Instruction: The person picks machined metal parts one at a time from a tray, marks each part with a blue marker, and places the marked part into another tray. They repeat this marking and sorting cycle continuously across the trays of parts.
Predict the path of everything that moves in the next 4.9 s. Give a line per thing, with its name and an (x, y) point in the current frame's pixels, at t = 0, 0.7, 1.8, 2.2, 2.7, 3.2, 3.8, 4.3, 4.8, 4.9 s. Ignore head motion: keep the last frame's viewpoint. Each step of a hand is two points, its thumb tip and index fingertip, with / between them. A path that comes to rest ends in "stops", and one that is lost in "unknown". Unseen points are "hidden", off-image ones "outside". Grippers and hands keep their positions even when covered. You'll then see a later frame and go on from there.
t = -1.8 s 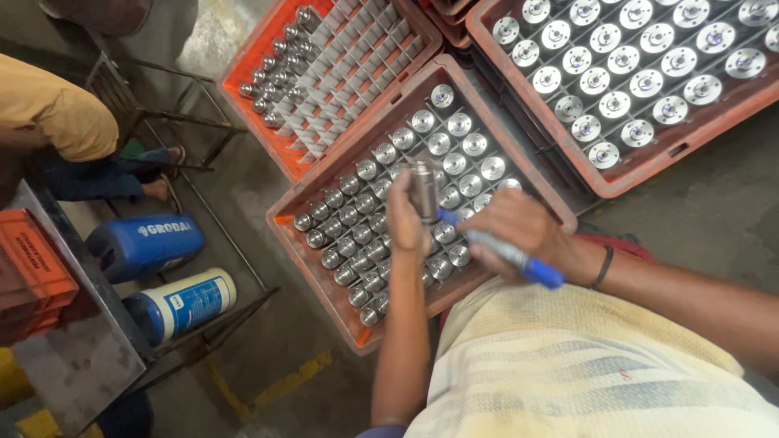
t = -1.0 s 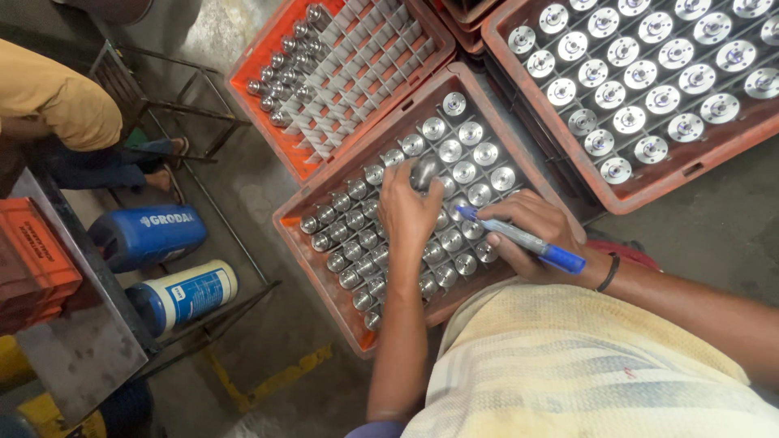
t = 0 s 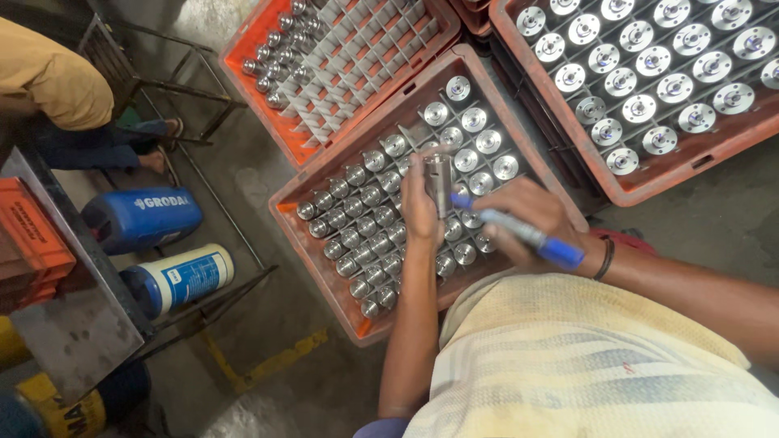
blue marker: (517, 229) (517, 223) (495, 243) (504, 223) (480, 236) (493, 240) (497, 229) (483, 258) (487, 235) (492, 233)
machined steel cylinder: (439, 185) (414, 129) stops
machined steel cylinder: (394, 145) (392, 147) (421, 190) (395, 143) stops
machined steel cylinder: (374, 161) (374, 161) (374, 161) (374, 160) (404, 188) (422, 197) (376, 158) stops
machined steel cylinder: (389, 181) hidden hidden hidden hidden hidden (390, 180) (416, 202) (384, 187) (389, 181)
left hand: (415, 153)/(440, 145) (421, 152)/(378, 136) (408, 171)/(418, 160) (396, 164)/(361, 155) (378, 160)/(406, 153) (412, 175)/(416, 162) (401, 184)/(377, 173) (390, 178)/(418, 167) (405, 177)/(389, 172) (405, 183)/(376, 163)
right hand: (487, 228)/(480, 210) (485, 220)/(479, 200) (467, 245)/(459, 228) (475, 222)/(465, 205) (454, 239)/(447, 226) (468, 240)/(457, 225) (471, 228)/(461, 210) (459, 258)/(445, 243) (459, 236)/(449, 217) (462, 232)/(452, 212)

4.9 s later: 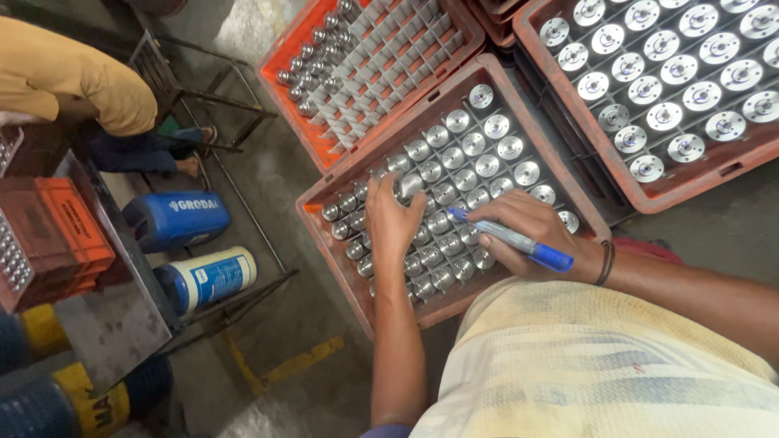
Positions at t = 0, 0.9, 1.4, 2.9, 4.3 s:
blue marker: (511, 238) (518, 237) (522, 235) (555, 245) (570, 237)
machined steel cylinder: (410, 186) hidden hidden hidden (391, 198)
machined steel cylinder: (430, 170) (440, 201) (424, 177) (409, 183) (409, 183)
machined steel cylinder: (444, 193) hidden hidden (439, 200) (424, 202)
left hand: (426, 189)/(398, 169) (419, 171)/(444, 163) (431, 173)/(411, 162) (457, 201)/(429, 184) (439, 215)/(415, 207)
right hand: (481, 236)/(472, 217) (487, 238)/(480, 220) (492, 233)/(482, 214) (524, 241)/(516, 221) (536, 229)/(529, 212)

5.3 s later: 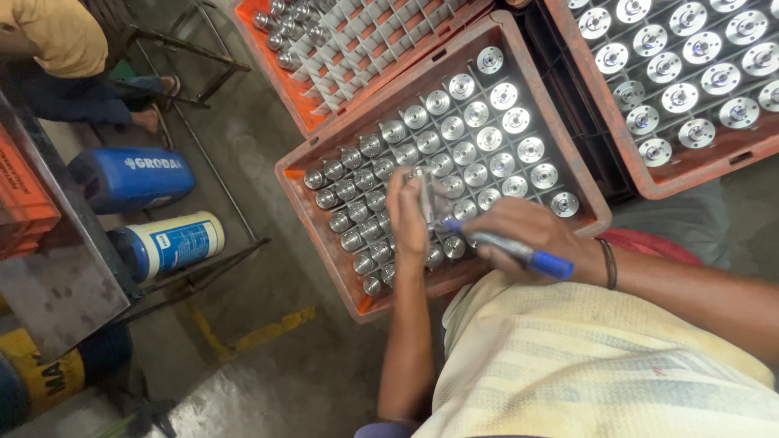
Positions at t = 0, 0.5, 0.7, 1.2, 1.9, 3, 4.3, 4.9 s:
blue marker: (506, 247) (515, 220) (518, 214) (498, 232) (500, 224) (488, 249) (496, 236) (495, 226)
machined steel cylinder: (425, 197) (399, 188) stops
machined steel cylinder: (364, 179) (367, 182) (364, 196) (421, 204) (365, 178) stops
machined steel cylinder: hidden hidden hidden hidden (380, 197) (417, 198) (379, 198) (379, 198)
machined steel cylinder: hidden hidden hidden hidden hidden hidden (421, 194) (375, 128)
left hand: (420, 177)/(425, 171) (407, 193)/(385, 184) (355, 199)/(351, 168) (394, 179)/(416, 168) (403, 180)/(380, 169) (403, 176)/(410, 160) (418, 168)/(418, 153) (377, 163)/(344, 142)
right hand: (484, 245)/(468, 228) (489, 221)/(477, 202) (492, 217)/(478, 195) (474, 235)/(460, 215) (471, 231)/(460, 210) (466, 253)/(452, 236) (471, 238)/(462, 225) (467, 230)/(459, 210)

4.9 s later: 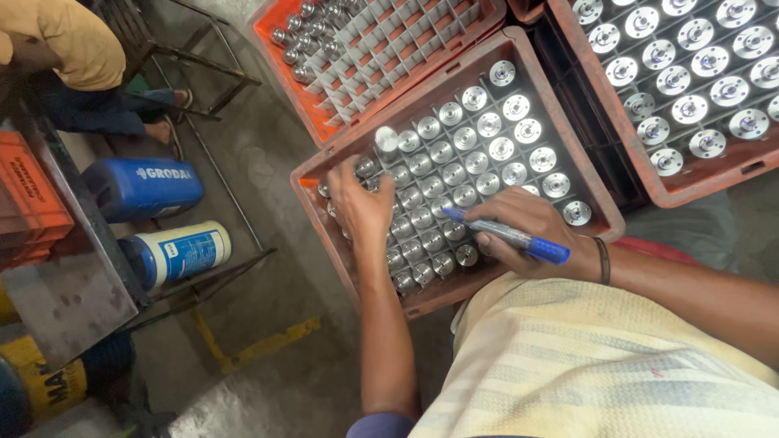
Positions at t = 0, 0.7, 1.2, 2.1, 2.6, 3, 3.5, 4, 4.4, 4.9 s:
blue marker: (506, 234) (485, 241) (490, 258) (473, 266) (492, 248) (495, 240) (486, 263) (487, 271) (493, 245) (497, 237)
machined steel cylinder: (378, 186) (378, 186) (378, 186) (391, 203) (417, 213) (380, 186) stops
machined steel cylinder: (364, 167) (420, 202) (417, 210) (367, 165) stops
machined steel cylinder: (359, 196) (359, 196) (359, 196) (359, 196) (359, 196) (357, 196) (364, 216) (418, 223) (381, 213) (361, 196)
left hand: (388, 173)/(356, 152) (394, 181)/(422, 171) (398, 188)/(408, 173) (364, 182)/(387, 172) (410, 195)/(411, 176) (374, 198)/(357, 188) (344, 208)/(363, 190) (407, 200)/(405, 193) (399, 213)/(372, 202) (400, 233)/(354, 215)
right hand: (478, 238)/(470, 219) (458, 245)/(451, 230) (469, 262)/(456, 247) (449, 267)/(435, 254) (467, 249)/(458, 233) (469, 244)/(459, 225) (463, 263)/(450, 249) (470, 276)/(455, 263) (469, 249)/(458, 233) (470, 243)/(458, 224)

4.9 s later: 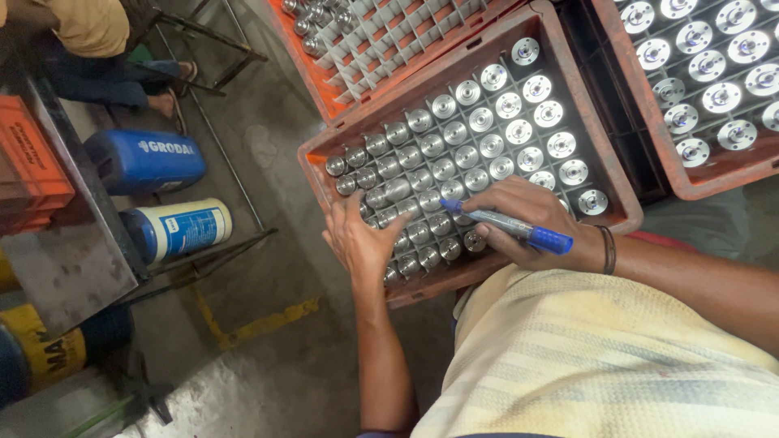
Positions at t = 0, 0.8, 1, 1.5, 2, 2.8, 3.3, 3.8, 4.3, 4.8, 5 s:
blue marker: (508, 224) (492, 268) (493, 263) (503, 236) (509, 227) (485, 263) (497, 235) (479, 260) (502, 241) (498, 231) (498, 229)
machined steel cylinder: (377, 197) (417, 209) (423, 213) (379, 198) stops
machined steel cylinder: (359, 209) (359, 209) (359, 209) (360, 210) (330, 223) (403, 220) (389, 216) (375, 212) (361, 208) stops
machined steel cylinder: (347, 185) (347, 185) (347, 185) (347, 185) (347, 185) (347, 185) (347, 184) (376, 201) (420, 208) (343, 191) (344, 193)
left hand: (406, 217)/(359, 196) (387, 189)/(418, 182) (416, 193)/(415, 180) (380, 216)/(352, 194) (325, 230)/(317, 203) (384, 207)/(392, 191) (362, 195)/(333, 177) (349, 181)/(372, 166) (413, 183)/(415, 170) (354, 189)/(332, 171) (380, 187)/(354, 175)
right hand: (479, 229)/(468, 208) (465, 269)/(450, 258) (473, 268)/(459, 252) (475, 238)/(466, 222) (478, 229)/(470, 212) (464, 270)/(448, 254) (468, 240)/(460, 224) (460, 265)/(443, 250) (474, 239)/(463, 227) (470, 235)/(461, 216) (472, 234)/(461, 212)

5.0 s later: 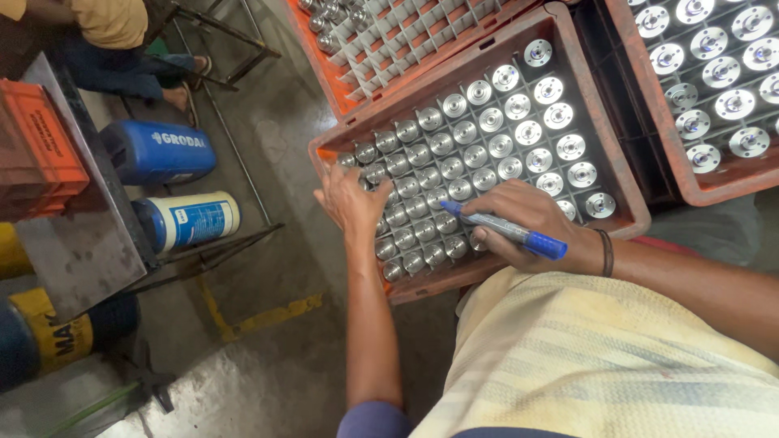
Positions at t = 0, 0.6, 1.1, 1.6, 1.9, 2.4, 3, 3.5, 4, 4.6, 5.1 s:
blue marker: (504, 229) (490, 252) (495, 241) (509, 222) (514, 218) (492, 246) (506, 226) (507, 219) (491, 247) (501, 234) (520, 228)
machined steel cylinder: (375, 174) (426, 197) (405, 201) (377, 172) stops
machined steel cylinder: (365, 152) (365, 152) (365, 152) (365, 152) (364, 152) (371, 176) (429, 191) (366, 150) stops
machined steel cylinder: (346, 161) (346, 161) (346, 161) (346, 161) (346, 161) (346, 161) (346, 161) (342, 163) (333, 176) (424, 197) (345, 155)
left hand: (388, 184)/(362, 172) (399, 177)/(424, 168) (389, 177)/(397, 164) (367, 201)/(352, 178) (379, 168)/(348, 141) (338, 166)/(337, 145) (422, 169)/(425, 152) (363, 168)/(340, 148) (302, 172)/(319, 149) (420, 174)/(419, 159) (347, 177)/(323, 161)
right hand: (478, 233)/(468, 211) (465, 253)/(456, 243) (469, 244)/(461, 231) (481, 226)/(471, 207) (487, 222)/(476, 205) (474, 246)/(457, 228) (480, 228)/(469, 208) (481, 222)/(470, 205) (468, 250)/(451, 230) (475, 236)/(467, 220) (493, 230)/(485, 207)

